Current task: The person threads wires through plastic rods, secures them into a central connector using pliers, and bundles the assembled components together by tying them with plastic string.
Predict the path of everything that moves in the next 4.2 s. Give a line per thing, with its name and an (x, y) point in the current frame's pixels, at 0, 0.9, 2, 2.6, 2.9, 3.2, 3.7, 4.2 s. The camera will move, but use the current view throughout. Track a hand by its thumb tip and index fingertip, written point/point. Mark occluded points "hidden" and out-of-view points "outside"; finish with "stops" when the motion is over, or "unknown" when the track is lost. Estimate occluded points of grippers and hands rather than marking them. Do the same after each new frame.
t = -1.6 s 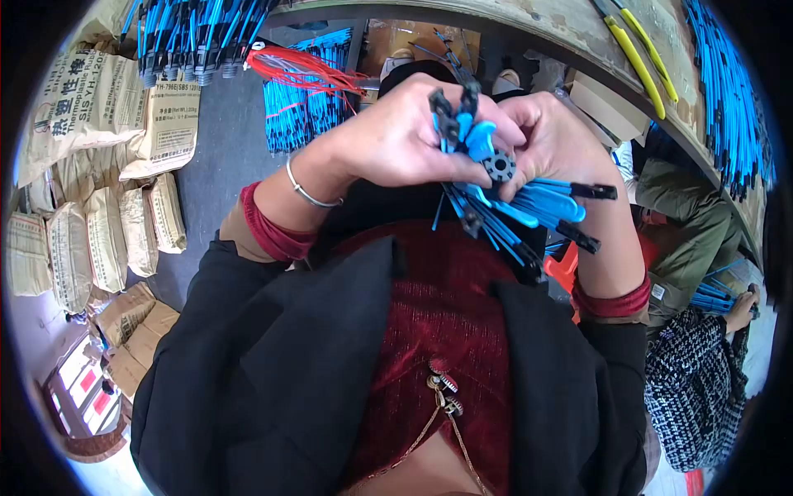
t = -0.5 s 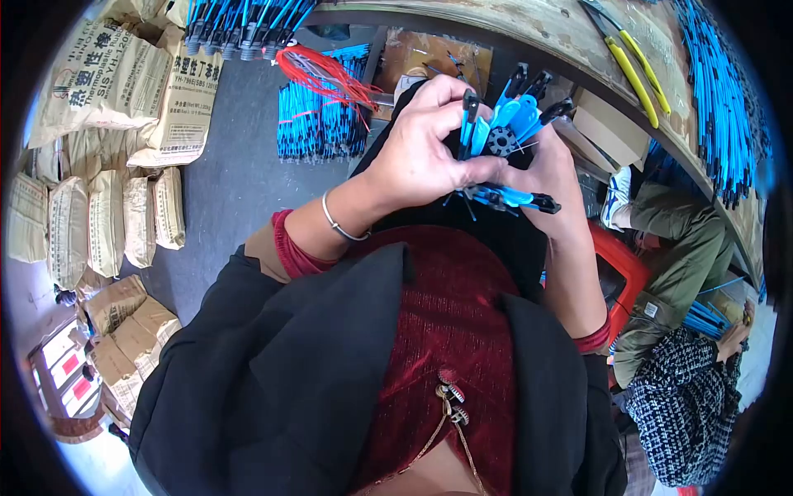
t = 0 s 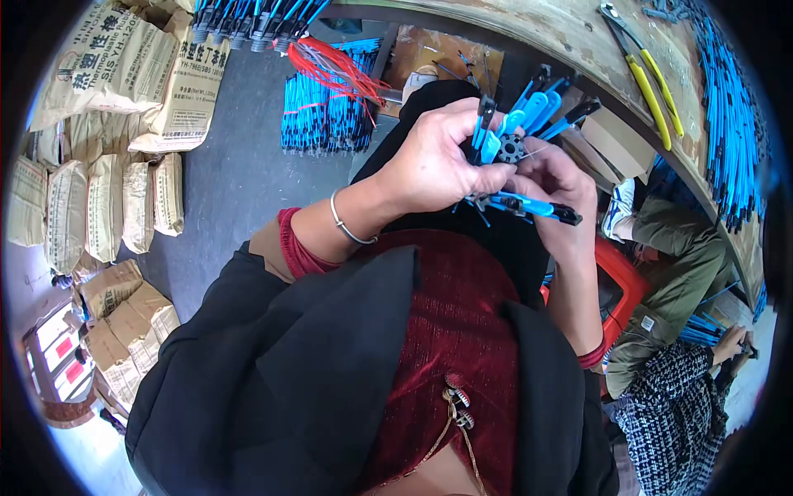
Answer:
blue rod assembly with grey hub: (511, 151) (536, 156) (535, 169) (529, 172) (529, 179) (533, 169) (530, 178) (523, 180)
yellow-handled pliers: (644, 77) (644, 77) (634, 50) (598, 219) (604, 224) (604, 209) (585, 235) (550, 251)
left hand: (513, 180)/(511, 142) (525, 179)/(524, 146) (530, 189)/(533, 180) (531, 207)/(541, 181) (532, 217)/(539, 184) (542, 206)/(541, 169) (524, 217)/(535, 182) (514, 222)/(533, 191)
right hand: (503, 180)/(522, 166) (522, 177)/(518, 158) (630, 63)/(647, 42) (595, 231)/(606, 215) (609, 223)/(597, 221) (596, 218)/(587, 202) (599, 265)/(597, 220) (548, 304)/(532, 231)

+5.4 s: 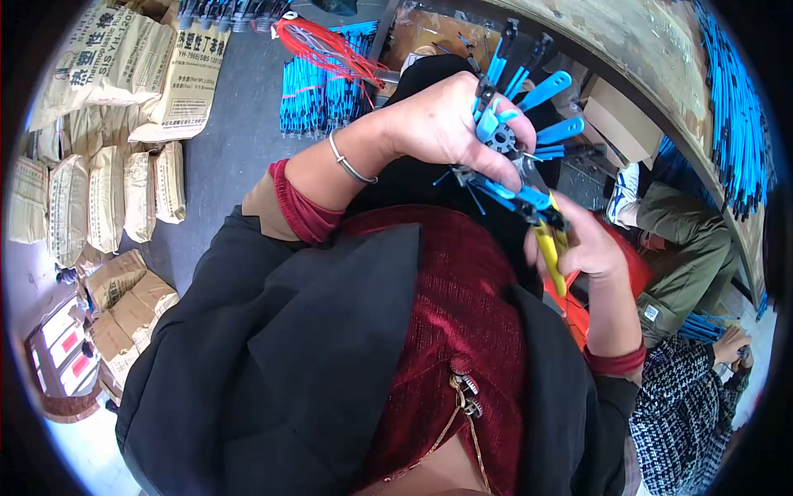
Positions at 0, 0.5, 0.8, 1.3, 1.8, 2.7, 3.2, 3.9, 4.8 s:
blue rod assembly with grey hub: (504, 144) (507, 149) (496, 139) (499, 101) hidden hidden hidden hidden hidden
yellow-handled pliers: (545, 231) (553, 209) (555, 204) (590, 181) (669, 119) (668, 75) (666, 53) stops
length of red plastic string: hidden hidden hidden hidden hidden hidden (301, 102) (310, 71) (116, 281)
left hand: (503, 190)/(521, 153) (510, 193)/(520, 154) (500, 186)/(514, 149) (505, 135)/(510, 105) unknown
right hand: (550, 279)/(523, 196) (554, 229)/(554, 193) (560, 226)/(559, 190) (584, 205)/(587, 171) (674, 154)/(689, 125) unknown

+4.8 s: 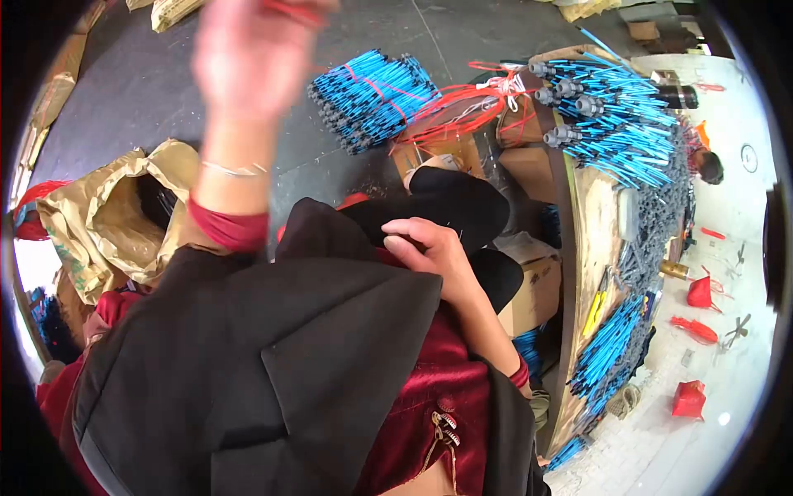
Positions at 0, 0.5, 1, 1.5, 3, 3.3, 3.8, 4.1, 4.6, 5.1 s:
large bundle of blue rod assemblies: (610, 122) (610, 122) (610, 122) (610, 152) (672, 240) (572, 334) (538, 335) (537, 321) (538, 311) (534, 318)
length of red plastic string: (292, 12) (506, 205) (638, 123) (616, 161) (624, 271) (538, 301) (479, 276) (496, 260) (483, 241) (591, 250)
left hand: outside (462, 155)/(478, 174) (636, 61)/(619, 56) (634, 120)/(620, 110) (687, 182)/(686, 194) (584, 261)/(573, 273) (551, 263)/(544, 258) (573, 265)/(566, 279) (580, 264)/(567, 274) (571, 285)/(563, 292)
right hand: (393, 240)/(393, 233) (556, 245)/(545, 233) (631, 202)/(624, 198) (616, 197)/(608, 192) (678, 270)/(681, 261) (612, 287)/(608, 277) (553, 229)/(545, 223) (559, 221)/(552, 216) (569, 226)/(562, 221) (584, 242)/(577, 235)

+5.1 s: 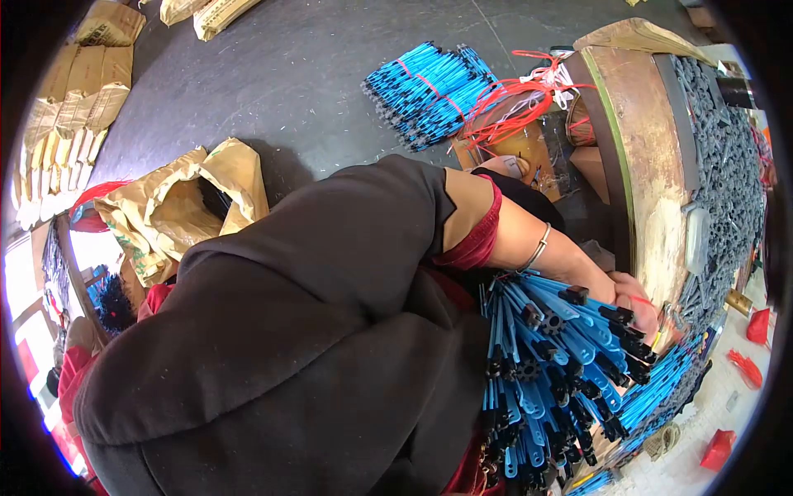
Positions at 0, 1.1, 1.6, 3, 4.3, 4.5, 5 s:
large bundle of blue rod assemblies: (558, 366) (507, 351) (526, 392) (545, 331) (558, 340) (563, 352) (554, 353)
length of red plastic string: (637, 299) (575, 335) (582, 315) (580, 296) (588, 324) (549, 364) (551, 362)
left hand: (607, 336)/(598, 341) (609, 302)/(599, 298) (588, 268)/(561, 292) (594, 327)/(575, 339) (602, 335)/(586, 348) (609, 330)/(591, 342) (594, 346)/(578, 358)
right hand: (628, 291)/(623, 280) (613, 365)/(613, 354) (544, 433)/(533, 434) (547, 334)/(551, 335) (604, 321)/(595, 318) (620, 351)/(608, 343) (616, 334)/(605, 331)

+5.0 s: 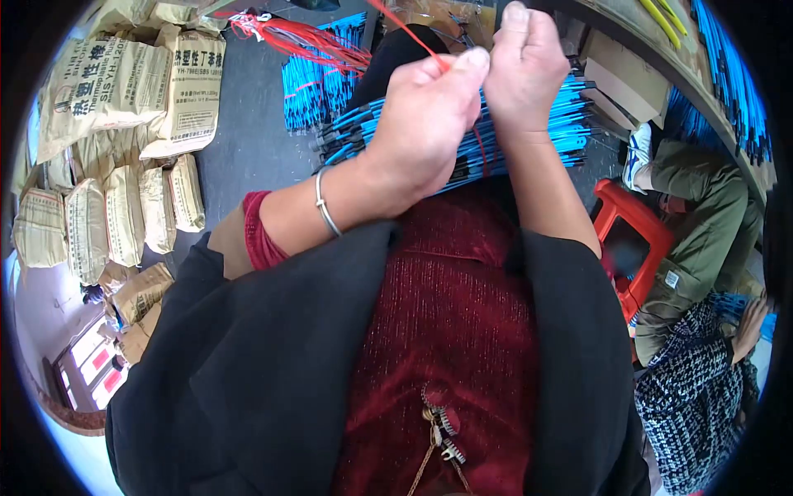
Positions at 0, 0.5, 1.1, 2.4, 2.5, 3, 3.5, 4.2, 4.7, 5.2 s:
large bundle of blue rod assemblies: (458, 134) (433, 106) (453, 125) (460, 106) (457, 97) (446, 92) (456, 94) (445, 82) (479, 90) (478, 102)
length of red plastic string: (481, 146) (461, 129) (474, 150) (480, 121) (476, 114) (463, 100) (460, 90) (444, 74) (462, 84) (483, 155)
left hand: (483, 52)/(477, 95) (479, 94)/(446, 117) (484, 121)/(487, 117) (460, 99)/(448, 88) (461, 93)/(449, 85) (447, 89)/(436, 79) (428, 13)/(399, 43) outside/(395, 7) (484, 228)/(488, 189) (460, 126)/(466, 121)
right hand: (517, 1)/(512, 22) (558, 18)/(553, 42) (409, 55)/(419, 17) (492, 103)/(489, 88) (497, 106)/(496, 95) (528, 96)/(503, 105) (553, 143)/(531, 156) (482, 106)/(486, 120) (473, 127)/(477, 131) (535, 125)/(521, 147)

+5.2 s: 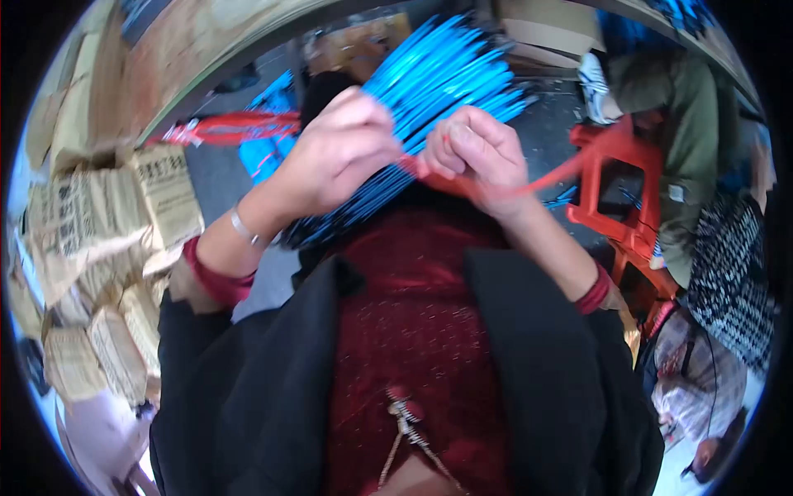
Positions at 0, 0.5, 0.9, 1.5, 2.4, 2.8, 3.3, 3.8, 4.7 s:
large bundle of blue rod assemblies: (403, 130) (433, 124) (449, 101) (429, 103) (386, 124) (388, 121) (382, 122) (416, 138) hidden
length of red plastic string: (428, 176) (427, 165) (456, 3) (404, 124) (372, 140) (383, 107) (380, 113) (421, 184) outside
left hand: (397, 158)/(400, 152) (391, 171)/(388, 165) (398, 137)/(414, 119) (396, 123)/(406, 122) (372, 107)/(378, 85) (369, 109)/(357, 111) (350, 88)/(342, 93) (434, 175)/(419, 51) unknown
right hand: (460, 127)/(459, 152) (460, 134)/(463, 159) (409, 132)/(393, 125) (423, 159)/(420, 154) (387, 110)/(383, 101) (393, 99)/(389, 87) (423, 134)/(419, 118) (430, 218)/(406, 177) unknown

